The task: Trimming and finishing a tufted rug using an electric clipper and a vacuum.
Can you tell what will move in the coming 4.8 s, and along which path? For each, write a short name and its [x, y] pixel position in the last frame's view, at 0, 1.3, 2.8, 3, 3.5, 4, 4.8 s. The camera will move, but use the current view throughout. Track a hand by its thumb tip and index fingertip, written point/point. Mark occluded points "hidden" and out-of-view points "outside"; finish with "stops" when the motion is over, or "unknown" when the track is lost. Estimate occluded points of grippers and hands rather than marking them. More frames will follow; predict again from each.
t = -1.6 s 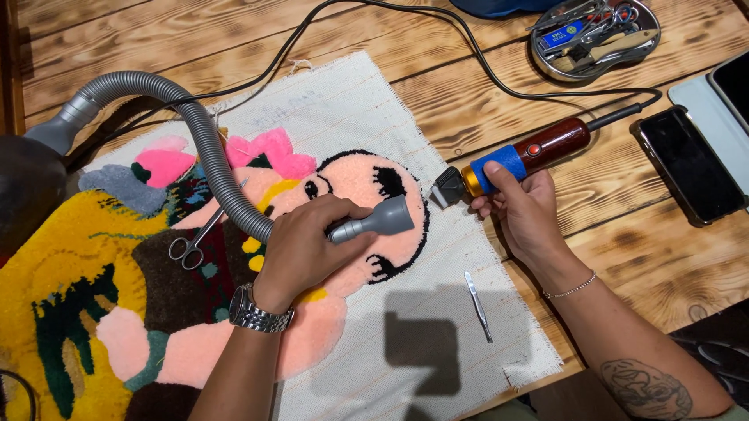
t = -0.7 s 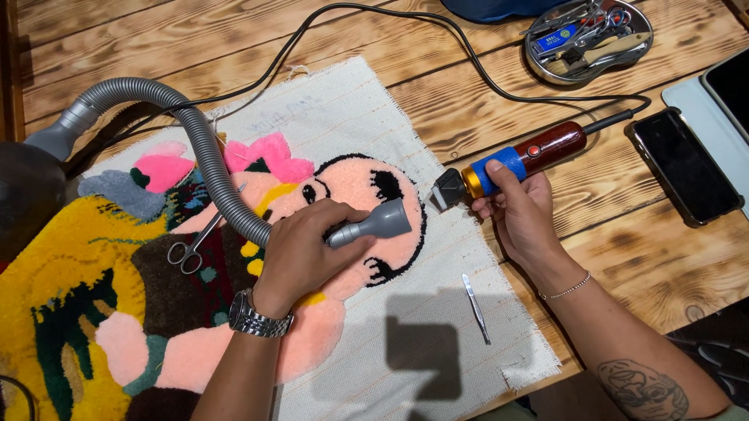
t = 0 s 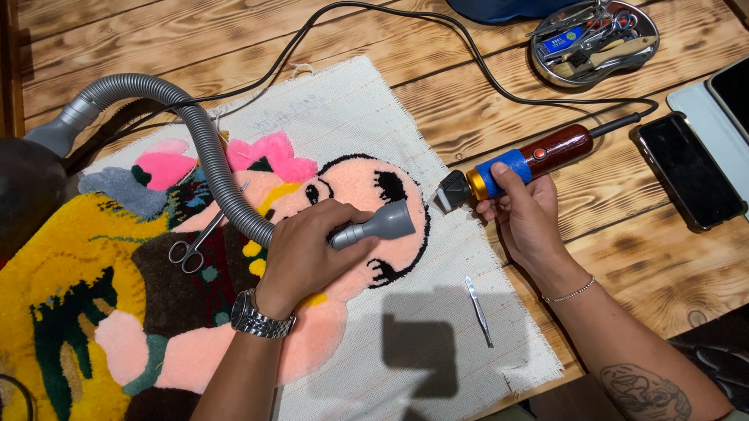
grey vacuum nozzle with ribbed hose: [378, 225] [379, 224] [385, 232] [385, 232] [383, 232] [383, 232] [355, 192]
left hand: [375, 244]/[365, 222] [375, 245]/[366, 223] [385, 252]/[374, 229] [383, 251]/[372, 229] [380, 249]/[373, 231] [381, 251]/[372, 229] [356, 207]/[346, 193]

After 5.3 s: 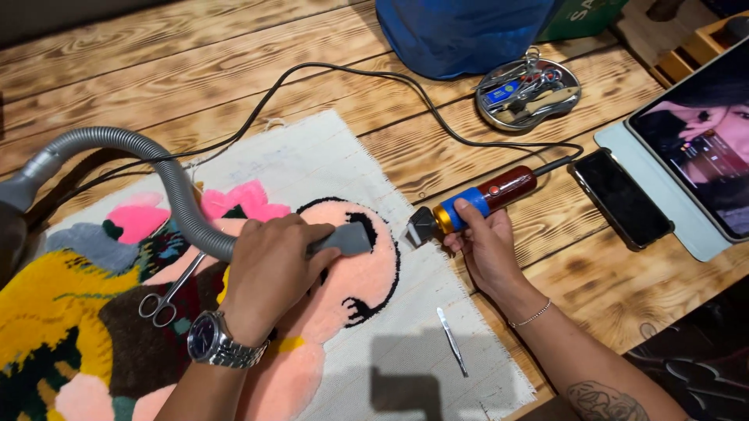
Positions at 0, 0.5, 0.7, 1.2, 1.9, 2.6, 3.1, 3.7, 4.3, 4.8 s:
red electric clipper with blue tape: [479, 201] [478, 201] [479, 201] [484, 200] [448, 194] [428, 202] [429, 205] [425, 211] stops
grey vacuum nozzle with ribbed hose: [339, 241] [343, 247] [334, 240] [334, 242] [317, 260] [319, 267] [317, 269] [313, 275] [296, 275] [286, 287]
left hand: [340, 258]/[335, 238] [340, 257]/[334, 236] [332, 251]/[320, 231] [333, 262]/[327, 243] [316, 277]/[309, 254] [319, 285]/[312, 263] [318, 285]/[309, 264] [312, 291]/[306, 269] [295, 295]/[287, 267] [283, 306]/[276, 274]
right hand: [462, 202]/[467, 207] [461, 203]/[468, 207] [462, 202]/[468, 207] [469, 200]/[469, 205] [429, 209]/[441, 196] [403, 222]/[425, 189] [403, 222]/[425, 196] [398, 228]/[420, 204] [387, 229]/[409, 204] [393, 225]/[416, 201]

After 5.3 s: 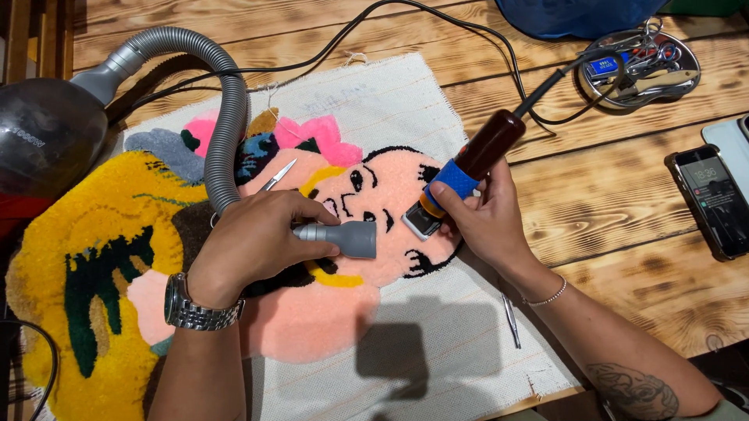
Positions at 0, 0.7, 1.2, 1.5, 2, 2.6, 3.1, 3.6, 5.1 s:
red electric clipper with blue tape: [468, 171] [441, 152] [422, 155] [418, 158] [422, 156] [427, 155] [421, 161] [426, 156] [433, 171]
right hand: [438, 187]/[464, 153] [415, 174]/[434, 135] [394, 183]/[415, 140] [390, 186]/[412, 143] [391, 180]/[419, 144] [396, 172]/[422, 140] [388, 178]/[412, 145] [393, 173]/[419, 137] [399, 182]/[424, 158]

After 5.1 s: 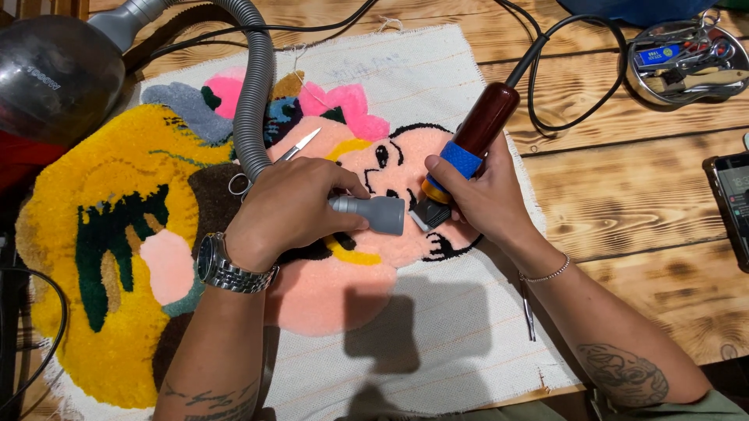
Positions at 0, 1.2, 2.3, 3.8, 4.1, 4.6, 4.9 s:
red electric clipper with blue tape: [468, 152] [476, 155] [519, 139] [461, 135] [456, 130] [450, 134] [450, 134]
grey vacuum nozzle with ribbed hose: [371, 212] [370, 212] [384, 203] [376, 187] stops
left hand: [359, 228]/[358, 199] [359, 228]/[357, 199] [371, 217]/[365, 189] [370, 206]/[363, 179] stops
right hand: [431, 161]/[459, 138] [440, 163]/[467, 142] [495, 137]/[510, 134] [424, 164]/[454, 120] [420, 163]/[447, 118] [419, 166]/[439, 122] [420, 166]/[439, 124]

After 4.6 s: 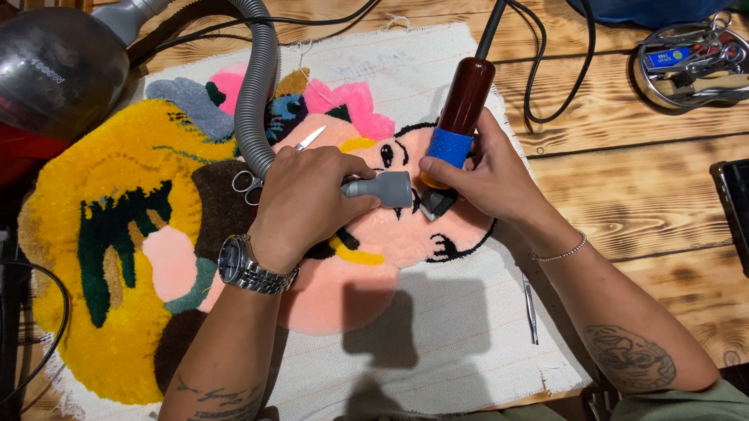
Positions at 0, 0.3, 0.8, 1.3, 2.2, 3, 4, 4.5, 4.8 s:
red electric clipper with blue tape: [455, 134] [455, 134] [456, 137] [456, 139] [459, 140] [478, 140] [501, 144] [512, 142] [515, 139]
right hand: [424, 166]/[444, 122] [424, 165]/[444, 124] [427, 163]/[443, 124] [425, 167]/[445, 123] [428, 168]/[450, 130] [452, 156]/[467, 134] [483, 150]/[492, 140] [496, 144]/[507, 135] [503, 138]/[508, 135]

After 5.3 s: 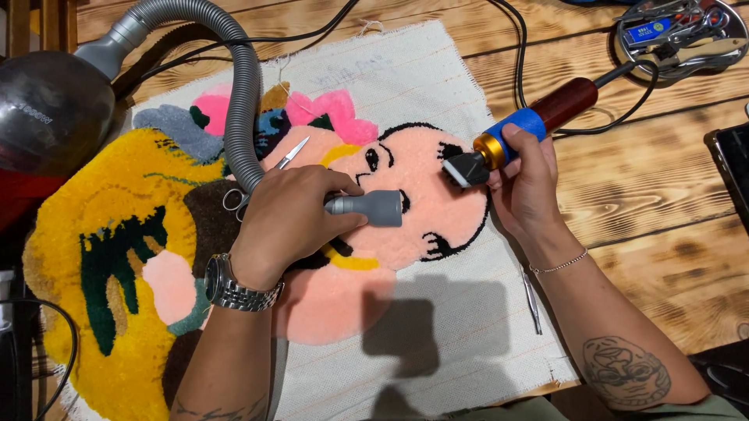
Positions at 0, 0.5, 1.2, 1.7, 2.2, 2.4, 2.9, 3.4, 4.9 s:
red electric clipper with blue tape: [523, 129] [538, 128] [563, 126] [563, 126] [566, 123] [571, 123] [550, 177] [543, 181] [558, 175]
grey vacuum nozzle with ribbed hose: [367, 207] [361, 167] [342, 123] [343, 126] [360, 143] [360, 138] [396, 142] stops
left hand: [358, 225]/[353, 198] [359, 190]/[348, 167] [345, 144]/[322, 119] [345, 146]/[323, 123] [359, 163]/[341, 137] [359, 158]/[343, 132] [391, 163]/[382, 133] stops
right hand: [512, 128]/[517, 126] [519, 127]/[531, 125] [549, 120]/[556, 121] [546, 122]/[555, 122] [528, 124]/[528, 139] [539, 125]/[537, 144] [507, 178]/[533, 156] [500, 180]/[527, 161] [533, 173]/[522, 170]

